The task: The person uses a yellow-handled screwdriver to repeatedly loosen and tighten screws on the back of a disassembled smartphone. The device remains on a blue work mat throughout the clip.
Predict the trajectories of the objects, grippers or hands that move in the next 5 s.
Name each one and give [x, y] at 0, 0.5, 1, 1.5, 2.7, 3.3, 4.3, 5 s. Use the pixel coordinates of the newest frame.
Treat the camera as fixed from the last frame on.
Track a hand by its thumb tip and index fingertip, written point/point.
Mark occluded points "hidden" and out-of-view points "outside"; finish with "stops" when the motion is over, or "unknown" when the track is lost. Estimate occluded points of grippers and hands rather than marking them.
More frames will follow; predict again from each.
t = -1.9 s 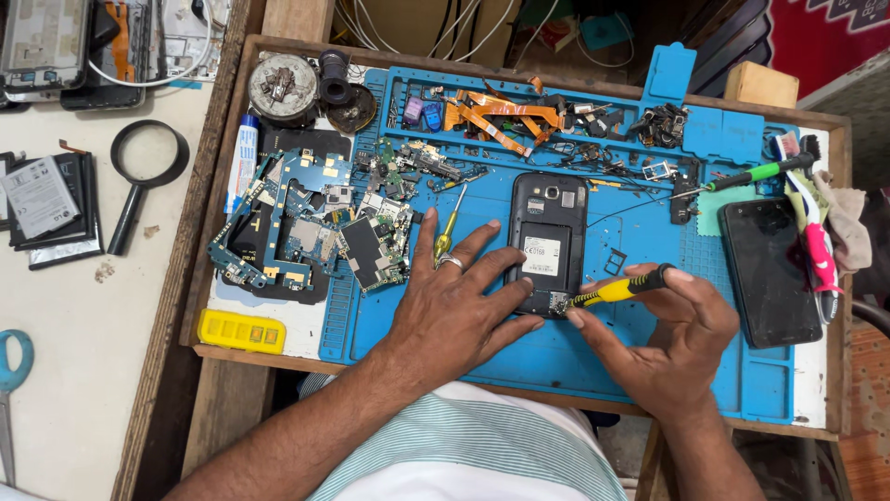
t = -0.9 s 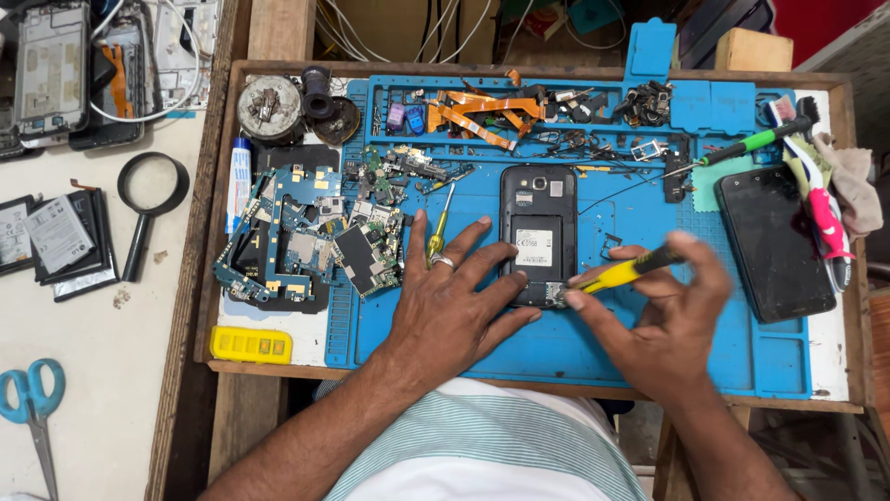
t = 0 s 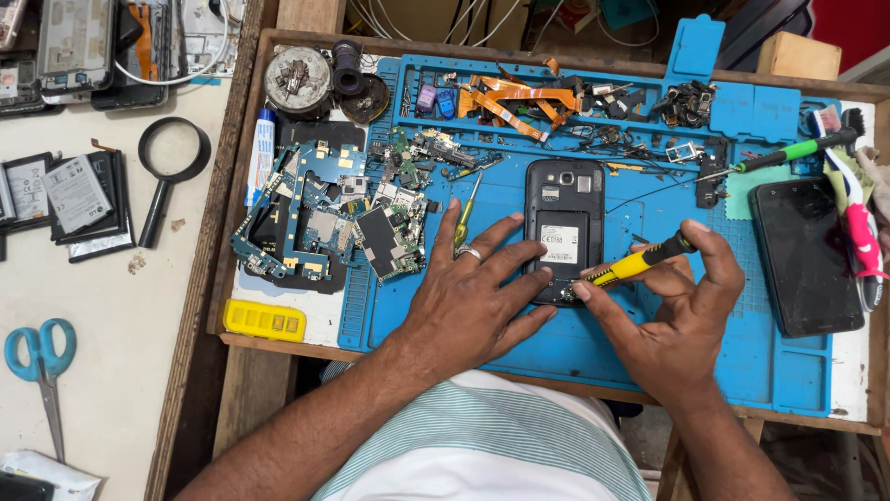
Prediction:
yellow and black screwdriver: [634, 263] [607, 280] [610, 291] [616, 287] [620, 279] [615, 288] [628, 280] [631, 274]
right hand: [588, 291]/[658, 231] [572, 298]/[636, 257] [578, 312]/[634, 262] [573, 305]/[641, 261] [580, 291]/[660, 242] [584, 309]/[641, 269] [590, 301]/[667, 248] [593, 298]/[672, 239]

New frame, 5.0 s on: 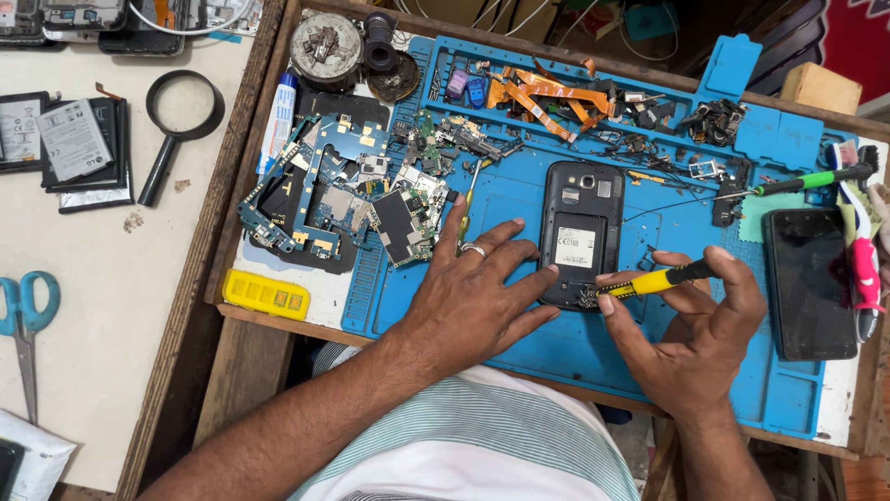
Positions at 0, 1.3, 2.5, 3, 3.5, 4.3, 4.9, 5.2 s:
yellow and black screwdriver: [651, 283] [643, 289] [629, 301] [633, 300] [636, 293] [629, 294] [640, 286] [642, 283]
right hand: [606, 302]/[701, 251] [597, 301]/[695, 257] [591, 318]/[656, 279] [594, 315]/[673, 279] [595, 308]/[685, 253] [587, 310]/[667, 261] [597, 309]/[693, 256] [595, 298]/[700, 253]

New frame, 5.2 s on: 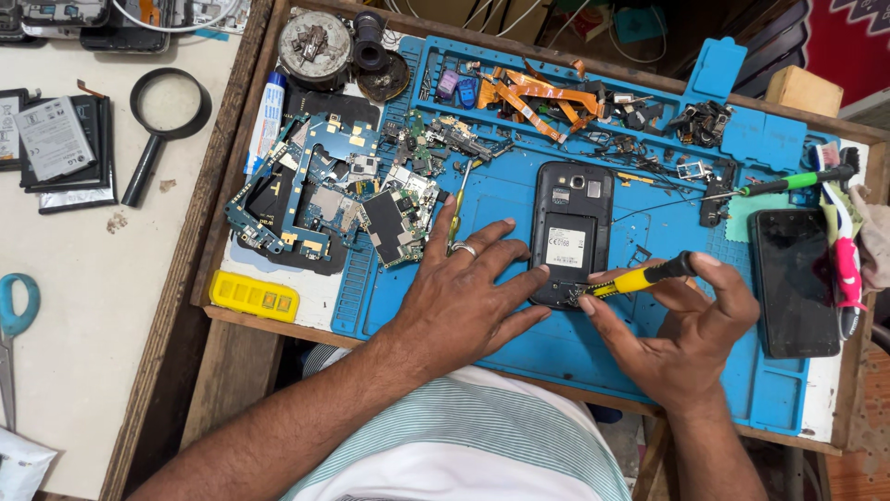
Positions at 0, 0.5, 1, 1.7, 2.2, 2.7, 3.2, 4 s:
yellow and black screwdriver: [636, 280] [627, 290] [625, 291] [662, 264] [656, 272] [642, 292] [649, 288] [648, 288]
right hand: [589, 296]/[692, 250] [577, 309]/[671, 272] [586, 307]/[671, 273] [621, 299]/[723, 241] [609, 299]/[708, 247] [599, 310]/[685, 277] [610, 301]/[706, 266] [600, 306]/[704, 265]

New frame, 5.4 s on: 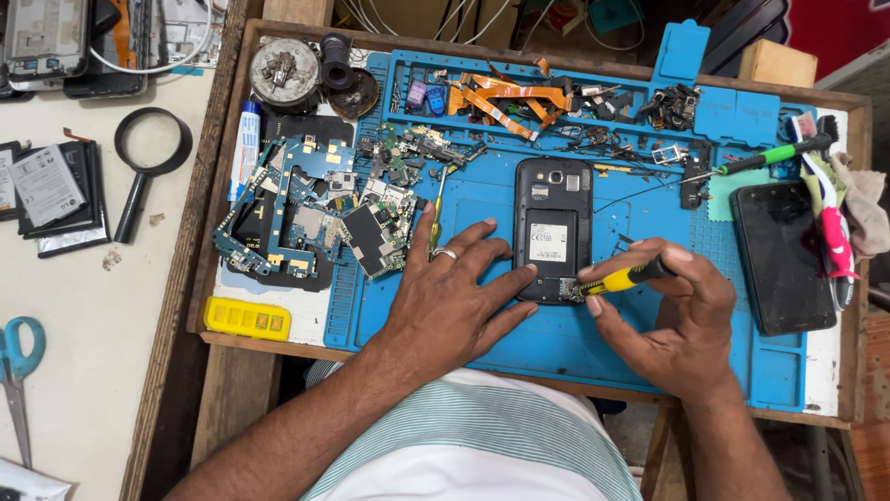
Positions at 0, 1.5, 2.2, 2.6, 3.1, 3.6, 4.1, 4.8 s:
yellow and black screwdriver: [622, 280] [664, 256] [613, 263] [617, 260] [610, 266] [613, 259] [618, 255] [604, 254]
left hand: [530, 313]/[527, 278] [531, 313]/[525, 276] [533, 318]/[525, 275] [531, 315]/[525, 275] [532, 317]/[523, 278] [529, 320]/[522, 283] [527, 315]/[521, 276] [514, 309]/[509, 272]
right hand: [592, 301]/[659, 258] [620, 283]/[730, 220] [577, 291]/[655, 228] [581, 286]/[664, 223] [574, 293]/[651, 235] [576, 285]/[644, 221] [571, 286]/[586, 265] [572, 277]/[653, 222]

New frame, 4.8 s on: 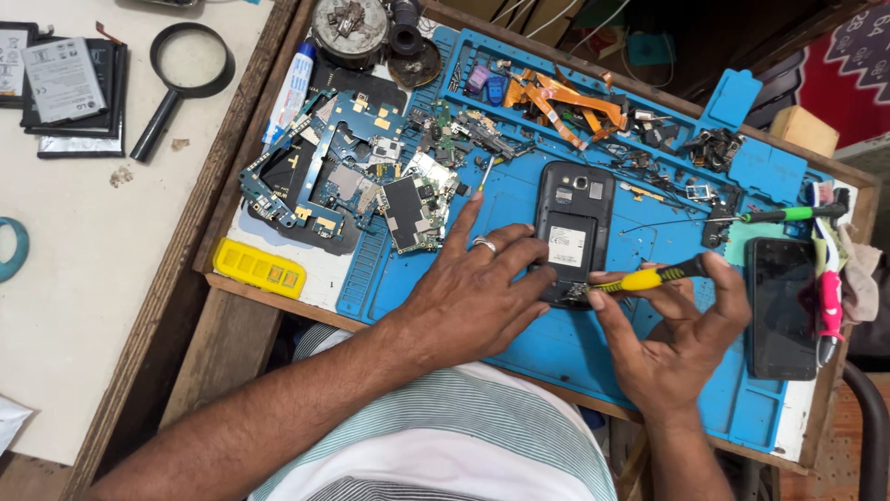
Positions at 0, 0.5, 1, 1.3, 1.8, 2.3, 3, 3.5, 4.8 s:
yellow and black screwdriver: [642, 280] [618, 278] [606, 280] [608, 279] [603, 286] [605, 291] [605, 284] [606, 284] [620, 281]
left hand: [539, 316]/[539, 279] [532, 309]/[536, 268] [537, 314]/[536, 270] [536, 314]/[534, 269] [537, 313]/[537, 271] [537, 315]/[536, 271] [537, 314]/[537, 268] [539, 314]/[538, 269] [467, 280]/[469, 171]
right hand: [600, 296]/[704, 259] [578, 294]/[670, 256] [572, 298]/[651, 257] [569, 297]/[659, 257] [574, 299]/[651, 263] [568, 305]/[643, 274] [571, 304]/[653, 261] [569, 306]/[643, 262] [586, 298]/[674, 257]

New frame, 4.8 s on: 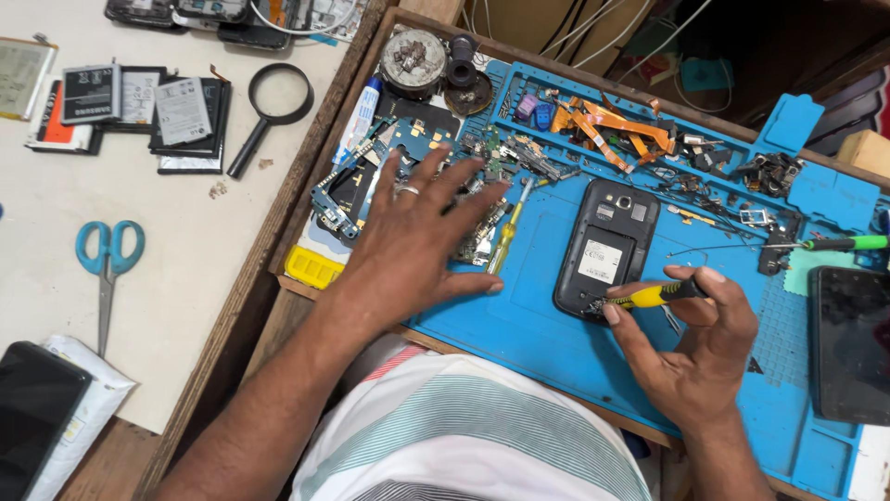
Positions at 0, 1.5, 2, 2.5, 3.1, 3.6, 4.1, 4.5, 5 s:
yellow and black screwdriver: [649, 296] [625, 291] [626, 297] [631, 304] [657, 281] [643, 280] [622, 294] [619, 302] [628, 299]
left hand: [496, 288]/[501, 186] [544, 328]/[551, 289] [547, 325]/[542, 273] [550, 324]/[537, 275] [546, 324]/[554, 289] stops
right hand: [616, 313]/[703, 273] [592, 313]/[669, 262] [593, 315]/[673, 266] [598, 312]/[681, 275] [616, 302]/[723, 255] [604, 300]/[696, 250] [588, 311]/[662, 272] [591, 321]/[649, 288] [585, 316]/[670, 286]

